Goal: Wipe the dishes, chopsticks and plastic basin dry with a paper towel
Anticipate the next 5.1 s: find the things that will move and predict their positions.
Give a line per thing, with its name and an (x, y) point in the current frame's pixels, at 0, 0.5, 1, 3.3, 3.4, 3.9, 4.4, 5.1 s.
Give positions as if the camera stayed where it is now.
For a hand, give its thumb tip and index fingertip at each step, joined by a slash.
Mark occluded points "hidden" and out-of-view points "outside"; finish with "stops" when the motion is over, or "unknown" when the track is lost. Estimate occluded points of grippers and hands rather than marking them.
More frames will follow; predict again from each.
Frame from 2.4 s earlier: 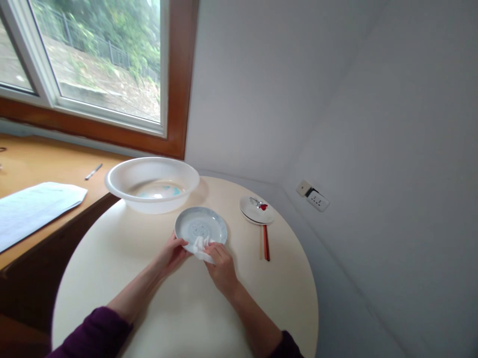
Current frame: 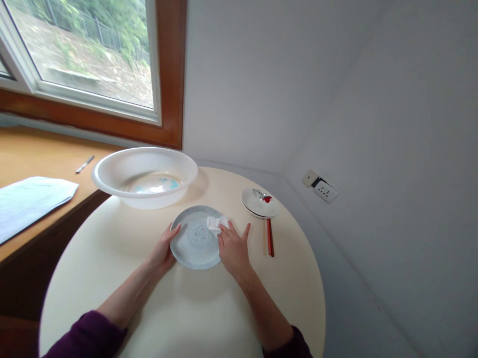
blue-grey plate: (198, 237) (203, 235) (195, 228) (182, 251) (181, 252) (188, 256) (185, 255) (187, 253)
white paper towel: (217, 225) (182, 242) (259, 231) hidden hidden (185, 301) (204, 256) hidden
left hand: (185, 227)/(187, 219) (187, 229)/(187, 224) (178, 225)/(183, 221) (182, 224)/(183, 222) (183, 224)/(184, 223) (185, 225)/(187, 231) stops
right hand: (219, 235)/(213, 233) (182, 251)/(179, 262) (270, 229)/(274, 248) (186, 231)/(173, 236) (187, 237)/(174, 239) (196, 268)/(181, 263) (210, 251)/(193, 237) (200, 251)/(182, 248)

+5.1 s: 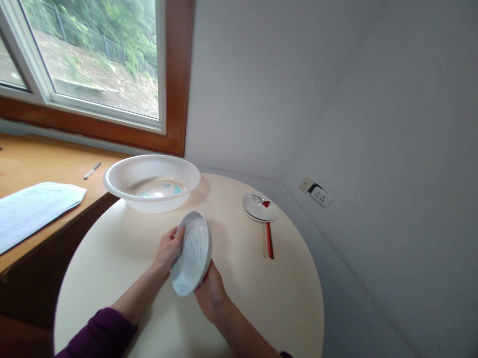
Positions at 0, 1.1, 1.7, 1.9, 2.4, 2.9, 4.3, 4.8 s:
blue-grey plate: (191, 254) (202, 245) (210, 220) (215, 211) stops
white paper towel: hidden hidden (227, 250) (224, 239) (223, 232) (222, 233) hidden hidden
left hand: (187, 226)/(189, 232) (185, 227)/(184, 228) (185, 222)/(187, 222) (186, 224)/(187, 222) (187, 227)/(187, 226) stops

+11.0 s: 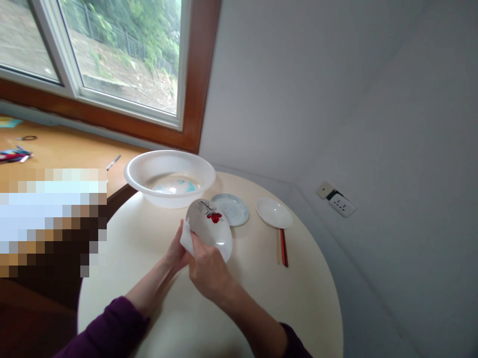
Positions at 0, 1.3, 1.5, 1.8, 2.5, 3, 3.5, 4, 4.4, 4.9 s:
white paper towel: (187, 238) (207, 205) (186, 217) (176, 241) (193, 227) (204, 218) (190, 257) (210, 236) (202, 252) (202, 244)
white dish with red flower pattern: (210, 230) (205, 236) (209, 237) (211, 229) (210, 231) (210, 242) (212, 235) (211, 240) stops
left hand: (186, 217)/(203, 221) (187, 217)/(200, 213) (180, 215)/(197, 209) (181, 219)/(194, 218) (186, 220)/(196, 215) (191, 223)/(200, 218) (190, 223)/(204, 223) (193, 224)/(203, 220) (188, 222)/(199, 219) (192, 223)/(203, 220)
right hand: (190, 251)/(186, 232) (205, 211)/(211, 199) (187, 224)/(192, 207) (181, 254)/(176, 232) (233, 242)/(237, 220) (209, 218)/(208, 209) (200, 265)/(190, 245) (211, 242)/(213, 221) (210, 259)/(206, 237) (208, 252)/(205, 231)

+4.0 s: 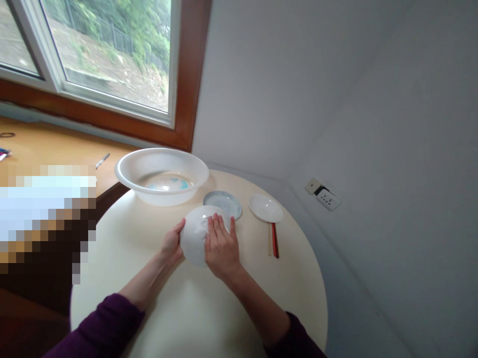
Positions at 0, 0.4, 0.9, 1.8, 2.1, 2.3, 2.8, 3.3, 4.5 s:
white paper towel: (205, 231) (197, 246) (197, 238) (248, 268) (246, 268) (246, 267) (245, 269) (243, 269) (267, 211)
white dish with red flower pattern: (205, 235) (206, 232) (205, 234) (233, 194) (226, 198) stops
left hand: (187, 220)/(197, 217) (183, 218)/(193, 216) (186, 219)/(197, 217) (239, 209)/(234, 209) (230, 211)/(226, 212) (228, 213)/(224, 213) (228, 214)/(223, 216) (228, 217)/(224, 217) (198, 261)/(202, 257)
right hand: (206, 236)/(207, 217) (204, 253)/(200, 232) (203, 246)/(199, 226) (253, 275)/(244, 257) (253, 274)/(244, 258) (253, 274)/(244, 257) (251, 274)/(242, 257) (250, 274)/(240, 258) (262, 222)/(258, 217)

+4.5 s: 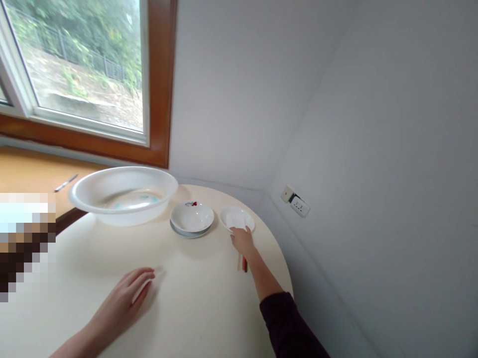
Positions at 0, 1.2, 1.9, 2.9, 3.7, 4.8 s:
white paper towel: (238, 223) (173, 269) (179, 282) (163, 308) (195, 274) (134, 294)
plain white dish: (237, 219) (175, 270) stops
left hand: (149, 284)/(156, 279) (162, 264)/(170, 263) (160, 262)/(175, 256) (160, 265)/(166, 267) (160, 264)/(175, 254) (166, 275)/(175, 263)
right hand: (232, 235)/(230, 230) (173, 314)/(163, 310) (184, 281)/(184, 281) (168, 306)/(156, 306) (203, 266)/(192, 272) (129, 330)/(135, 279)

